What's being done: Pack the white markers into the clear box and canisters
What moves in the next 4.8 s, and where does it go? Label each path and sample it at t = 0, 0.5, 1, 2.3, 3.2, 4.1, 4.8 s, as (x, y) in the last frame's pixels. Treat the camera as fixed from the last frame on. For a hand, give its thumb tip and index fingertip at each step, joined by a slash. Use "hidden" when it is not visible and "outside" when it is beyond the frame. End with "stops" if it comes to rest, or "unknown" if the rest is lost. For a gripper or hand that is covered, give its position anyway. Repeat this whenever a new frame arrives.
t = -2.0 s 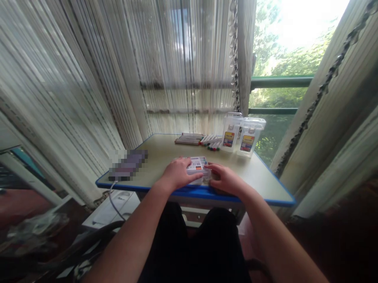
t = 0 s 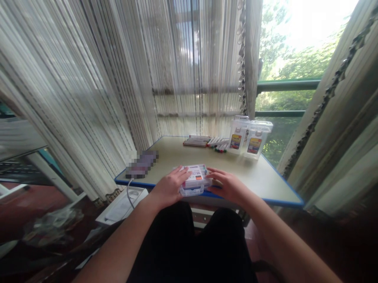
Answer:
clear flat marker box with handle: (194, 179) (197, 174) (197, 172) (208, 162) (207, 166) (202, 164) (207, 170)
left hand: (181, 193)/(192, 173) (188, 184)/(194, 169) (190, 181)/(196, 175) (194, 166)/(197, 156) (192, 170)/(198, 161) (192, 154)/(193, 151) (194, 159)/(196, 161)
right hand: (209, 189)/(204, 179) (210, 179)/(206, 167) (210, 176)/(207, 167) (220, 168)/(220, 158) (224, 166)/(220, 160) (212, 154)/(208, 157) (214, 155)/(213, 158)

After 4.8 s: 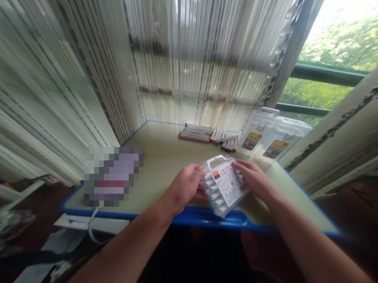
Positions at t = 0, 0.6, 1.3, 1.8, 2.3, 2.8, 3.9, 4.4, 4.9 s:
clear flat marker box with handle: (223, 186) (224, 183) (221, 186) (225, 192) (229, 190) (245, 214) (256, 192) (257, 200) (256, 199)
left hand: (208, 172)/(208, 173) (212, 176)/(217, 182) (208, 180)/(196, 190) (224, 209)/(214, 187) (216, 214)/(220, 198) (225, 225)/(235, 207) (241, 202)/(237, 180) (233, 200)/(236, 185) (231, 202)/(237, 187)
right hand: (231, 163)/(225, 163) (234, 165)/(233, 156) (225, 209)/(219, 175) (247, 208)/(224, 186) (260, 202)/(245, 191) (270, 233)/(263, 209) (275, 204)/(275, 192) (291, 221)/(275, 200) (287, 217)/(274, 204)

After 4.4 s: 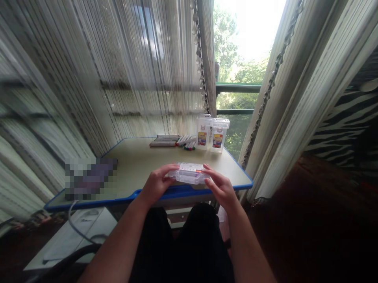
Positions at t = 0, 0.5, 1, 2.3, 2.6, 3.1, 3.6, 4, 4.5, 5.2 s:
clear flat marker box with handle: (190, 174) (190, 174) (190, 172) (190, 171) (186, 169) (185, 170) (184, 172) (189, 173) (190, 172) (182, 166)
left hand: (175, 177)/(179, 169) (176, 180)/(181, 170) (178, 178)/(181, 168) (179, 179)/(187, 166) (196, 177)/(198, 168) (194, 174)/(195, 170) (195, 178)/(197, 173) (197, 179)/(197, 175) (192, 174)/(195, 171) (172, 178)/(173, 164)
right hand: (206, 180)/(201, 171) (204, 178)/(201, 174) (207, 174)/(202, 168) (200, 178)/(196, 169) (196, 176)/(193, 167) (195, 181)/(194, 166) (200, 175)/(196, 173) (201, 174)/(198, 174) (200, 178)/(197, 167) (193, 171)/(188, 167)

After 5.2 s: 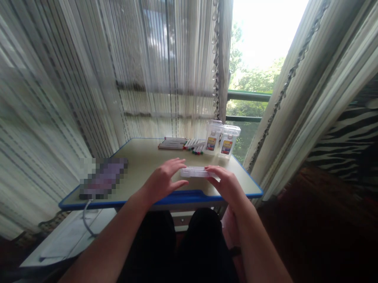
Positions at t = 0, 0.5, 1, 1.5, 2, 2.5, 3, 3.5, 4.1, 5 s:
clear flat marker box with handle: (197, 171) (191, 173) (192, 173) (192, 174) (193, 177) (192, 174) (187, 176) (188, 175) (187, 166) (185, 166)
left hand: (188, 183)/(188, 169) (183, 179)/(185, 169) (183, 177)/(185, 172) (178, 173)/(186, 170) (188, 186)/(191, 173) (186, 184)/(189, 174) (186, 185)/(190, 174) (187, 185)/(191, 175) (180, 172)/(177, 162) (171, 172)/(178, 162)
right hand: (207, 177)/(203, 172) (203, 178)/(200, 176) (203, 180)/(200, 178) (204, 180)/(202, 177) (206, 180)/(205, 176) (206, 180)/(201, 175) (190, 178)/(187, 179) (189, 177)/(193, 176) (197, 164)/(206, 152) (184, 168)/(188, 164)

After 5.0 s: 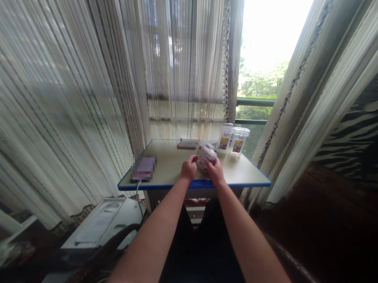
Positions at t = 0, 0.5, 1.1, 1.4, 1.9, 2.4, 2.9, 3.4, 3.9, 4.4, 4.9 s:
clear flat marker box with handle: (206, 158) (201, 160) (202, 162) (202, 162) (214, 156) (205, 164) (200, 163) (177, 148) (161, 154) (161, 155) (163, 150)
left hand: (194, 163)/(199, 156) (189, 157)/(191, 158) (188, 160)/(189, 160) (188, 160)/(190, 159) (197, 155)/(200, 157) (201, 159)/(192, 157) (191, 159)/(189, 155) (167, 140)/(166, 137) (152, 144)/(154, 145) (153, 147)/(153, 149) (165, 139)/(166, 139)
right hand: (206, 159)/(208, 157) (212, 157)/(209, 158) (213, 159)/(211, 153) (213, 159)/(211, 154) (211, 158)/(207, 161) (212, 160)/(210, 163) (209, 161)/(209, 156) (176, 157)/(186, 141) (161, 155)/(166, 146) (161, 154)/(167, 147) (168, 150)/(172, 146)

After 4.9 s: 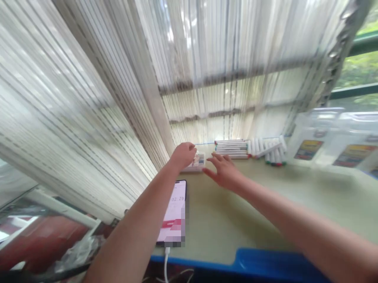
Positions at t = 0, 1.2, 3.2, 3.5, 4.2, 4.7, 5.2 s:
clear plastic canister with yellow label: (356, 145) (360, 134) (261, 152) (257, 154) (245, 149) (238, 147) (238, 147)
clear plastic canister with yellow label: (311, 140) (311, 140) (311, 140) (311, 140) (315, 131) (325, 129) (332, 131)
left hand: (195, 149)/(197, 149) (276, 161)/(279, 162) (270, 171)/(260, 149) (263, 165)/(256, 150) (250, 159)/(243, 145) (242, 157)/(237, 144) (241, 158)/(238, 145)
right hand: (203, 167)/(206, 158) (334, 152)/outside (261, 160)/(271, 142) (268, 158)/(284, 138) (296, 145)/(326, 130) (305, 144)/(333, 129) (313, 141)/(358, 125)

